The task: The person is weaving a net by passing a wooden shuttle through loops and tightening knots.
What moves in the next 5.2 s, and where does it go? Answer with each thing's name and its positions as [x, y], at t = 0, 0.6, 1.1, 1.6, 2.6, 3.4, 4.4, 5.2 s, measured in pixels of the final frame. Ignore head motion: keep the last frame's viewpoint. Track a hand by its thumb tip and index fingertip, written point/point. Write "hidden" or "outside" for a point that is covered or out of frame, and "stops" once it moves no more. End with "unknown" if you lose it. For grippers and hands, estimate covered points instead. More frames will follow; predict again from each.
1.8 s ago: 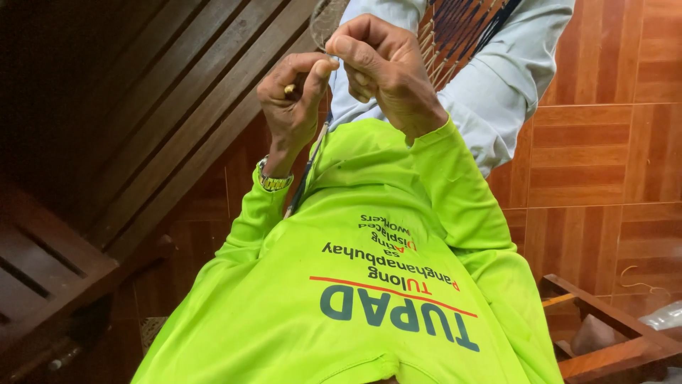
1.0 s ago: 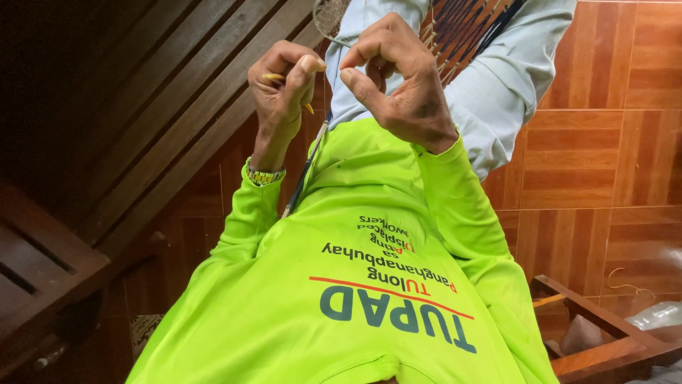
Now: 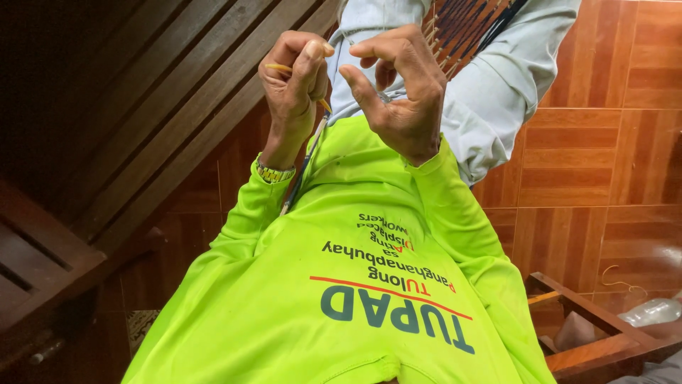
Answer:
wooden netting shuttle: [297, 80] [302, 87] [314, 98] [332, 121] [352, 135] hidden [455, 92] [500, 34]
white mesh fishing net: [329, 10] [329, 10] hidden hidden hidden hidden hidden outside
left hand: [313, 47]/[325, 58] [327, 61]/[327, 36] [338, 79]/[348, 57] [342, 117]/[367, 114] [365, 130]/[381, 135] [368, 120]/[360, 42] outside outside/[331, 22]
right hand: [343, 64]/[356, 56] [359, 44]/[361, 43] [380, 3]/[379, 9] outside outside/[417, 3] [366, 123]/[358, 111] [409, 85]/[434, 93] [447, 18]/[447, 39]

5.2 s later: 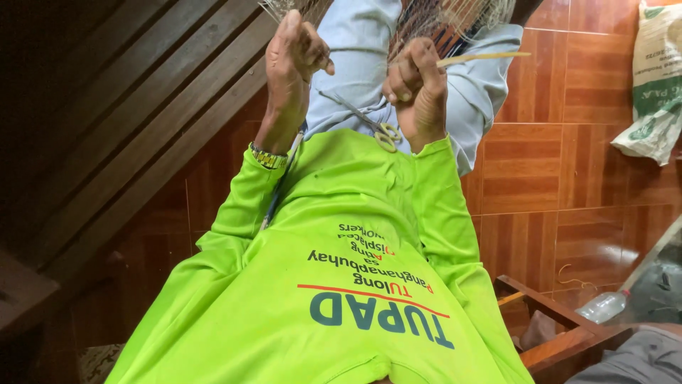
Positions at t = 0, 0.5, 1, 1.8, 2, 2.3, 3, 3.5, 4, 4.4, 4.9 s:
wooden netting shuttle: [460, 60] [451, 67] [438, 70] [441, 72] [438, 72] [435, 71] [524, 144] [563, 184] [429, 162] [398, 160] [405, 171]
white mesh fishing net: [296, 9] [299, 6] [304, 8] [304, 0] [304, 3] [307, 7] [289, 19] [285, 16] [296, 18] [303, 18] [312, 13]
left hand: [295, 24]/[308, 46] [310, 30]/[321, 47] [308, 36]/[316, 55] [311, 52]/[308, 64] [313, 55]/[309, 65] [313, 62]/[310, 71] [315, 76]/[303, 72] [298, 56]/[321, 69] [308, 63]/[347, 63] [319, 72]/[335, 88] [331, 79]/[323, 90]
right hand: [414, 45]/[415, 63] [407, 55]/[406, 71] [392, 60]/[392, 75] [391, 64]/[391, 78] [389, 63]/[390, 77] [384, 67]/[384, 79] [497, 106]/[461, 132] [568, 159]/[505, 185] [390, 144]/[376, 178] [353, 142]/[346, 167] [362, 151]/[349, 173]

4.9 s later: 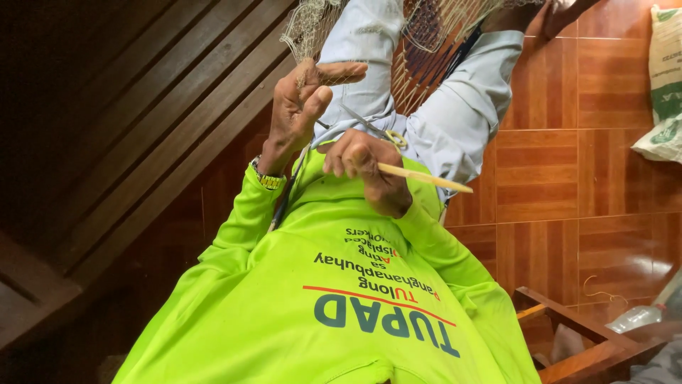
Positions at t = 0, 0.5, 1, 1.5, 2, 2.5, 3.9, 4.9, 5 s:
wooden netting shuttle: [403, 172] [394, 200] [431, 182] [480, 193] [396, 226] [482, 217] [368, 79] [352, 82] [352, 82]
white mesh fishing net: [310, 28] [312, 18] [312, 9] [310, 9] [307, 3] [302, 2] [314, 4] stops
left hand: [329, 87]/[323, 98] [339, 75]/[321, 90] [308, 55]/[355, 61] [323, 54]/[347, 72] [327, 55]/[348, 57] [291, 49]/[344, 57] [307, 54]/[350, 89] [304, 65]/[319, 108] [303, 64]/[319, 109]
right hand: [360, 153]/[350, 176] [329, 178]/[315, 185] [385, 152]/[387, 138] [433, 175]/[411, 166] [390, 239]/[337, 223] [467, 227]/[416, 200] [372, 97]/[358, 88] [355, 94]/[352, 78] [354, 91]/[348, 74]

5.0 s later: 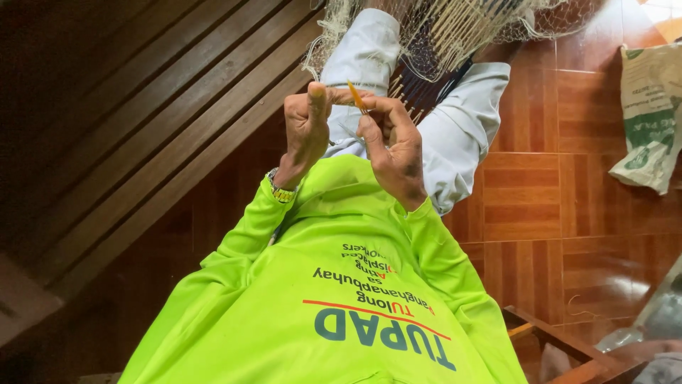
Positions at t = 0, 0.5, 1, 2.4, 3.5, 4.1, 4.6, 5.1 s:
wooden netting shuttle: [361, 105] [363, 107] [366, 106] [487, 89] [452, 133] [416, 181] [438, 149] [372, 128]
white mesh fishing net: [330, 33] [332, 37] [331, 34] [334, 49] [319, 67] [311, 71] [307, 62] [313, 58]
left hand: [314, 86]/[325, 128] [310, 86]/[323, 127] [309, 83]/[325, 126] [337, 116]/[368, 104] [335, 109]/[364, 114] [320, 105]/[352, 111] [310, 101]/[322, 141] [313, 102]/[312, 145]
right hand: [362, 113]/[358, 97] [367, 116]/[362, 102] [365, 110]/[360, 97] [524, 88]/[499, 81] [425, 137]/[423, 135] [392, 176]/[380, 171] [435, 158]/[427, 137] [378, 131]/[380, 133]

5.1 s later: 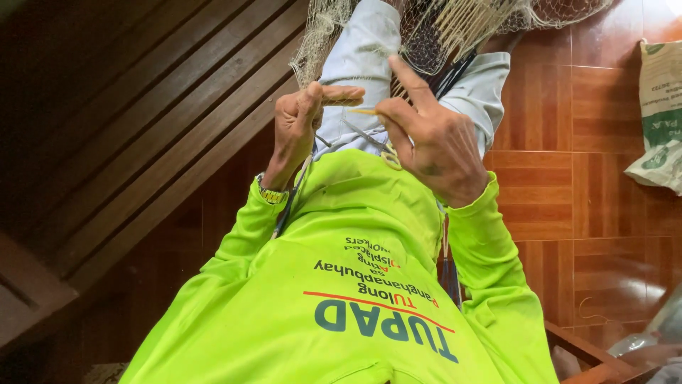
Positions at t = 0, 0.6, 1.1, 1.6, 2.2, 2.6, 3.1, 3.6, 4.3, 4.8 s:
wooden netting shuttle: [375, 112] [364, 90] [347, 107] [300, 187] [289, 226] [381, 208] [359, 125] [378, 75] [346, 98] [412, 121]
left hand: [316, 85]/[315, 130] [320, 83]/[325, 128] [321, 89]/[319, 131] [331, 77]/[361, 109] [367, 107]/[318, 121] [320, 79]/[358, 93] [321, 77]/[345, 110] [325, 79]/[359, 87] [321, 91]/[316, 125] [321, 83]/[354, 109]
right hand: [382, 115]/[383, 117] [390, 91]/[374, 86] [347, 113]/[338, 91] [295, 186]/[283, 185] [285, 242]/[265, 237] [379, 211]/[365, 200] [365, 123]/[360, 116] [390, 75]/[375, 68] [349, 99]/[343, 76] [420, 128]/[402, 100]

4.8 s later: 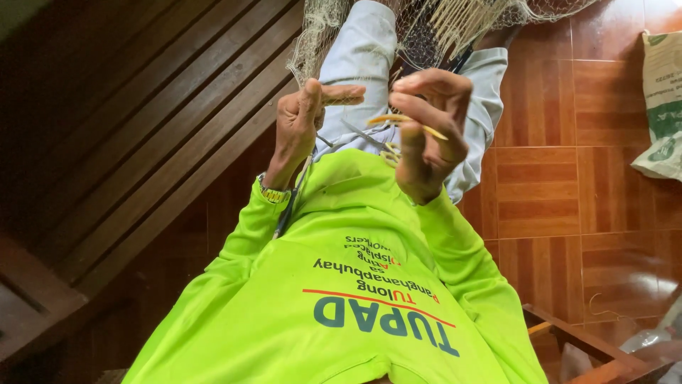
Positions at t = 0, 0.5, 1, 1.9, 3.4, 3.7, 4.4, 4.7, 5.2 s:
wooden netting shuttle: [405, 119] [476, 122] [395, 103] [406, 130] [364, 171] [365, 170] [375, 169] [389, 157] [350, 173]
left hand: [316, 86]/[350, 111] [316, 74]/[315, 129] [311, 82]/[308, 127] [310, 83]/[337, 122] [335, 105]/[315, 131] [339, 107]/[315, 133] [341, 104]/[318, 130] [341, 103]/[319, 129] [337, 96]/[321, 129]
right hand: [413, 126]/[395, 100] [461, 124]/[451, 94] [388, 108]/[380, 121] [381, 140]/[375, 137] [359, 169]/[339, 163] [359, 169]/[340, 164] [347, 160]/[331, 150] [358, 146]/[343, 138] [336, 157]/[316, 153]

